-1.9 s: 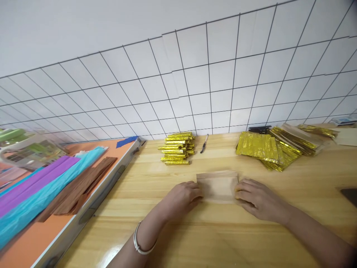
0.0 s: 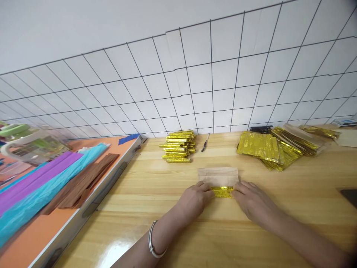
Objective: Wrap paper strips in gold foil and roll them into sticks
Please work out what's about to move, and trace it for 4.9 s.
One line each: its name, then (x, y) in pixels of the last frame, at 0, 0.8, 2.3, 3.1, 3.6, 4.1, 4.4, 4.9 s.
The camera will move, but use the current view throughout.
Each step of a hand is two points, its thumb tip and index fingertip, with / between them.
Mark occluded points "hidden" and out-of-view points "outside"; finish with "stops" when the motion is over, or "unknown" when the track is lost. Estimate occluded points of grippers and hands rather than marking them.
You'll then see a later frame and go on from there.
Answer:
gold foil sheet with tan paper backing: (219, 184) (226, 192) (222, 188) (222, 187) (222, 187) (221, 188) stops
left hand: (210, 198)/(213, 202) (217, 200)/(213, 200) (213, 203)/(212, 195) (209, 194)/(208, 199) (209, 197)/(212, 197) (209, 199)/(211, 202) (209, 207)/(215, 199) (216, 199)/(213, 200)
right hand: (239, 198)/(233, 200) (236, 242)/(235, 250) (238, 196)/(229, 192) (233, 187)/(232, 188) (233, 189)/(228, 180) (234, 191)/(227, 189) stops

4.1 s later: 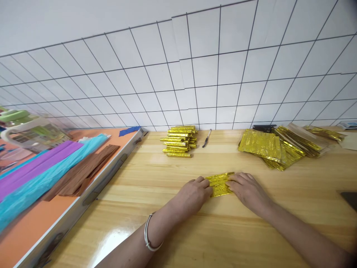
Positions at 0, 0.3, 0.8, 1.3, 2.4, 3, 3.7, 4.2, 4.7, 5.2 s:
gold foil sheet with tan paper backing: (220, 185) (219, 185) (219, 186) (223, 186) (215, 188) (217, 193) (221, 185) (220, 179) (219, 176) (220, 182)
left hand: (208, 194)/(210, 198) (208, 202)/(215, 195) (215, 195)/(213, 195) (221, 198)/(217, 181) (217, 218)/(212, 188) (249, 261)/(228, 205) (232, 229)/(231, 198) (237, 235)/(233, 197) stops
right hand: (233, 188)/(226, 186) (233, 188)/(228, 187) (233, 188)/(227, 186) (233, 189)/(228, 186) (222, 194)/(221, 173) (215, 176)/(214, 161) (207, 171)/(203, 156) (205, 162)/(202, 151) (203, 156)/(202, 150) (216, 175)/(209, 166)

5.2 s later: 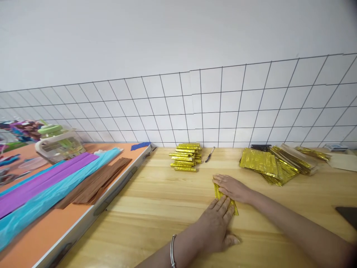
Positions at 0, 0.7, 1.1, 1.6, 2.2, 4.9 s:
left hand: (242, 242)/(236, 206) (222, 203)/(222, 198) (221, 206)/(220, 196) (220, 208)/(220, 178) (218, 210)/(220, 178) (221, 212)/(221, 213)
right hand: (220, 188)/(213, 180) (220, 192)/(213, 179) (225, 197)/(219, 181) (230, 207)/(221, 177) (238, 219)/(226, 194) (238, 214)/(232, 207)

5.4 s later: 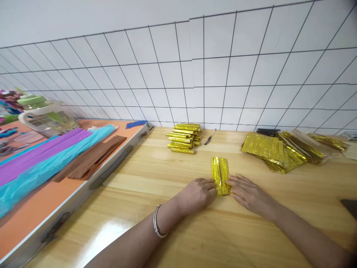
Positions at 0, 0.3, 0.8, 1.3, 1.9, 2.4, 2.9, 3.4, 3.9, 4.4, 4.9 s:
left hand: (215, 195)/(216, 196) (215, 194)/(215, 197) (219, 197)/(220, 197) (219, 193)/(220, 194) (220, 190)/(215, 190) (215, 190)/(215, 193) (214, 188)/(213, 193) (213, 189)/(212, 191) (212, 190)/(212, 189) (221, 198)/(223, 197) (221, 202)/(224, 201)
right hand: (235, 196)/(231, 193) (234, 201)/(229, 194) (234, 198)/(228, 194) (233, 194)/(227, 191) (231, 191)/(230, 193) (233, 195)/(231, 193) (233, 190)/(232, 193) stops

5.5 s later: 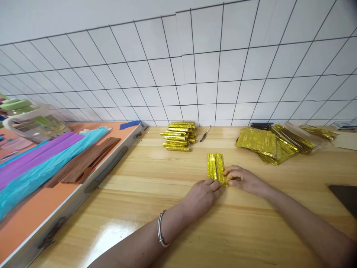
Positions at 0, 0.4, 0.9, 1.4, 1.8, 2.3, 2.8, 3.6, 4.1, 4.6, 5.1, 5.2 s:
left hand: (217, 196)/(226, 190) (217, 196)/(225, 189) (218, 197)/(226, 191) (218, 197)/(227, 189) (219, 198)/(227, 189) (219, 199)/(226, 192) (206, 205)/(219, 196) (210, 210)/(217, 195) (212, 204)/(219, 190) (214, 205)/(219, 189) (212, 197)/(218, 190) (214, 196)/(218, 192)
right hand: (229, 183)/(229, 185) (229, 184)/(229, 184) (233, 181)/(229, 183) (237, 187)/(226, 186) (236, 199)/(226, 186) (230, 198)/(222, 186) (234, 196)/(219, 184) (227, 199)/(217, 187) (232, 197)/(220, 187) (239, 194)/(228, 188) (236, 193)/(228, 189) (234, 195)/(227, 190)

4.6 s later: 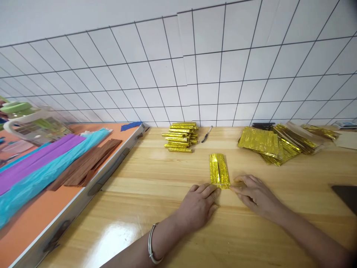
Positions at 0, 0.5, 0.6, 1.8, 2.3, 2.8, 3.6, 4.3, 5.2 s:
gold foil sheet with tan paper backing: (220, 170) (219, 171) (220, 172) (237, 188) (232, 199) (227, 192) (225, 191) (224, 183) (224, 182)
left hand: (218, 207)/(222, 191) (216, 198)/(221, 192) (217, 197)/(221, 193) (221, 183)/(225, 182) (220, 185)/(221, 185) (214, 182)/(220, 174) (214, 186)/(222, 176) (219, 196)/(220, 170) (219, 201)/(221, 168)
right hand: (242, 195)/(231, 189) (240, 195)/(231, 191) (238, 196)/(231, 192) (249, 186)/(250, 188) (238, 190)/(229, 176) (231, 187)/(222, 173) (233, 187)/(224, 172) (233, 185)/(226, 166) (238, 203)/(226, 166)

